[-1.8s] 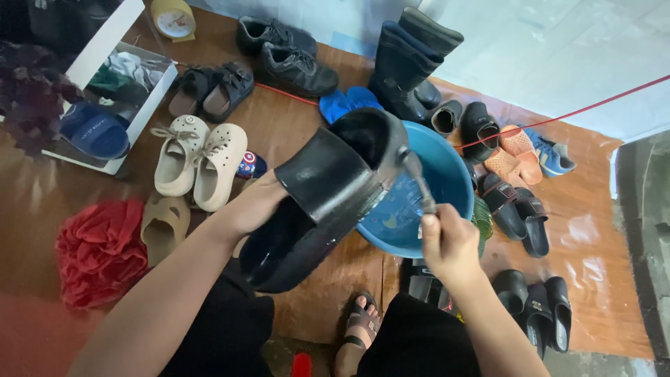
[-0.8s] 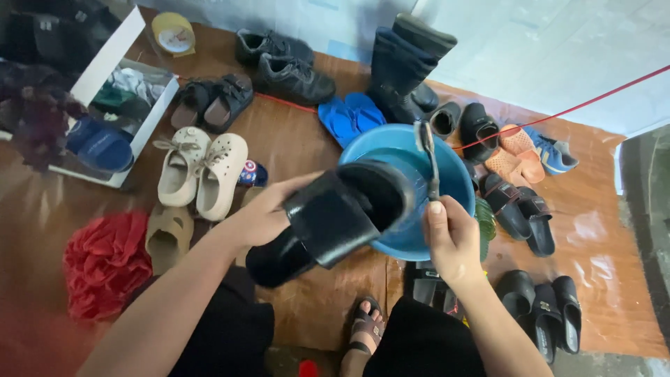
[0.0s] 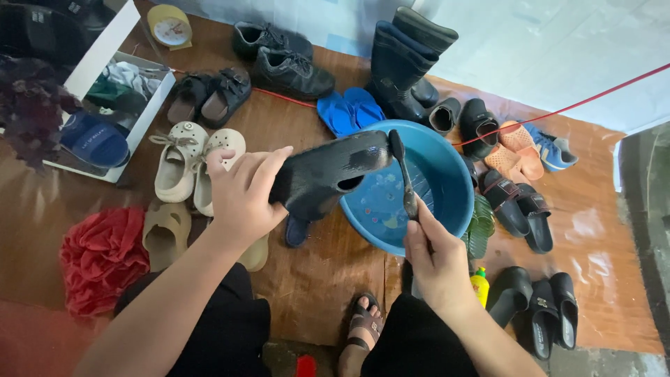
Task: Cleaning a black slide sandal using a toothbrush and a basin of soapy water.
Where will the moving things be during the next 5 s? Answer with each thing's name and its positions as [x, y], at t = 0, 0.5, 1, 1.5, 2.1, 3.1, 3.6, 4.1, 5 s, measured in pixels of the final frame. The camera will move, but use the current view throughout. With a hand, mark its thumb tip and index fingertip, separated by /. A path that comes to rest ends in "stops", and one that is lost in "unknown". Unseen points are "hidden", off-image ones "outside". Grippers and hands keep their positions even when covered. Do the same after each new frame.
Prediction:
black slide sandal: [319, 176] [317, 174] [312, 172] [305, 165] [321, 174] [312, 166] [315, 165] [310, 165] [305, 157]
toothbrush: [405, 180] [383, 191] [339, 206] [424, 169] [367, 198] [404, 175] [350, 203] [340, 213] [422, 166]
left hand: [282, 186]/[288, 149] [287, 178]/[297, 149] [298, 182]/[294, 151] [264, 173]/[286, 145] [279, 181]/[302, 159] [273, 177]/[288, 154] [277, 183]/[290, 151] [282, 165]/[296, 150] [272, 151]/[266, 146]
right hand: [410, 229]/[409, 197] [392, 236]/[395, 200] [362, 244]/[362, 205] [424, 213]/[429, 182] [394, 224]/[392, 186] [417, 215]/[418, 181] [378, 230]/[375, 200] [376, 235]/[365, 207] [430, 205]/[406, 220]

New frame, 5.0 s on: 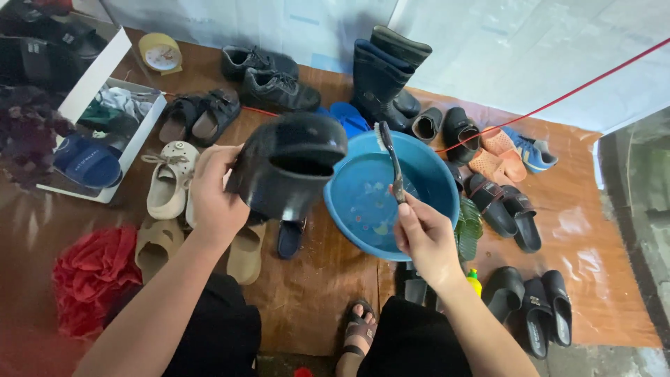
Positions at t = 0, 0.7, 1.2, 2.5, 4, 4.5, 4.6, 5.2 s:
black slide sandal: [285, 165] [296, 197] [290, 198] [271, 193] [299, 219] [292, 213] [295, 213] [336, 232]
toothbrush: [395, 168] [369, 188] [353, 201] [356, 199] [387, 244] hidden hidden hidden
left hand: [254, 160]/[248, 156] [275, 180]/[276, 203] [266, 182]/[264, 208] [251, 179]/[249, 183] [285, 207]/[277, 198] [278, 204]/[270, 201] [279, 205]/[273, 203] [129, 227]/[120, 223]
right hand: [404, 204]/[384, 220] [386, 215]/[385, 186] [376, 223]/[371, 197] [376, 225]/[371, 214] [398, 250]/[405, 253] [327, 223]/[340, 174] [310, 229]/[318, 171] [346, 226]/[356, 179]

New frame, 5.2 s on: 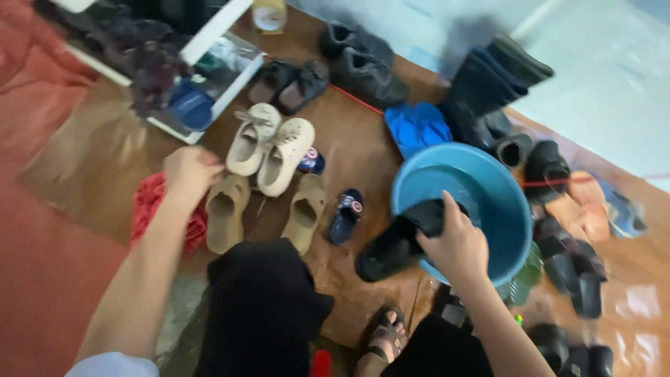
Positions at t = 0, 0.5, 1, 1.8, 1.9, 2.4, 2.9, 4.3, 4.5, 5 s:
black slide sandal: [408, 239] [403, 234] [400, 225] [420, 218] [424, 218] [425, 229] [441, 232] [458, 244] [468, 244] [496, 203]
dark checkered cloth: [152, 71] [152, 71] [173, 66] [380, 257] [374, 249] [378, 255] [361, 245] [393, 252] [392, 264] [403, 290]
left hand: [218, 171]/[211, 164] [165, 141]/[157, 113] [164, 71]/[162, 69] [390, 238]/[409, 240] [402, 245]/[412, 243] [389, 254]/[389, 249] [373, 239]/[373, 245] [401, 232]/[415, 241] [397, 243]/[407, 259] [420, 270]/[395, 298]
right hand: [420, 236]/[446, 193] [418, 236]/[437, 192] [421, 225]/[444, 182] [422, 224]/[456, 192] [420, 224]/[452, 197] [432, 223]/[459, 206] [458, 231]/[488, 209] [492, 221]/[524, 217] [499, 220]/[530, 215] [505, 216]/[545, 199]

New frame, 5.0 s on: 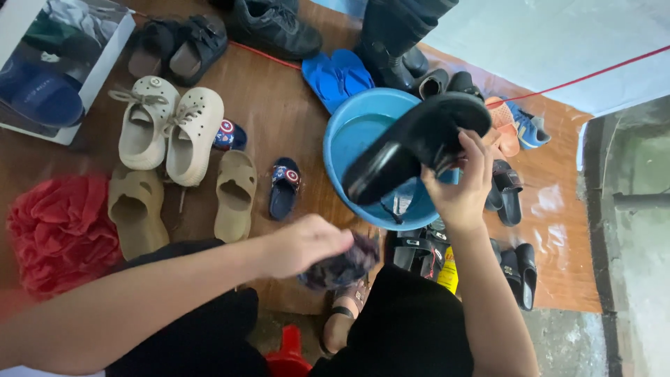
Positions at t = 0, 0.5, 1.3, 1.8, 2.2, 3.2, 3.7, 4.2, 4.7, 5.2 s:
black slide sandal: [417, 147] [370, 211] [338, 202] [308, 154] [326, 157] [312, 214] [332, 210] [424, 163] [400, 160] [375, 181]
dark checkered cloth: [340, 264] [343, 206] [311, 254] [303, 206] [323, 202] [331, 161] [336, 164] [298, 244] [277, 201] outside
left hand: [355, 237]/[335, 271] [320, 208]/[362, 178] [348, 222]/[360, 166] [329, 177]/[321, 131] [339, 175]/[330, 144] [329, 153]/[319, 129] [322, 186]/[311, 178] [316, 228]/[307, 217] [277, 152]/[273, 153] outside
right hand: [427, 158]/[459, 134] [358, 236]/[365, 200] [326, 238]/[360, 220] [347, 193]/[345, 208] [341, 177]/[350, 196] [332, 229]/[340, 231] [353, 216]/[356, 214] [411, 170]/[421, 181] [421, 163]/[422, 172] [390, 185]/[395, 196]

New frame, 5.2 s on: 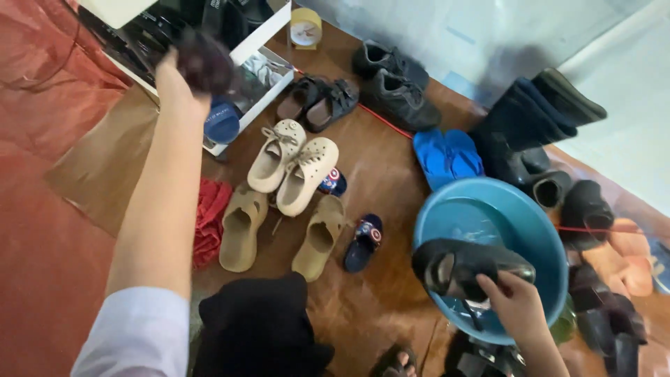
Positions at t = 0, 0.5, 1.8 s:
dark checkered cloth: [204, 63] [160, 54] [160, 54]
left hand: [172, 49]/[188, 46] [207, 92]/[190, 90] [288, 159]/[287, 154]
right hand: [485, 281]/[488, 295] [475, 275]/[479, 288] [473, 283]/[470, 289]

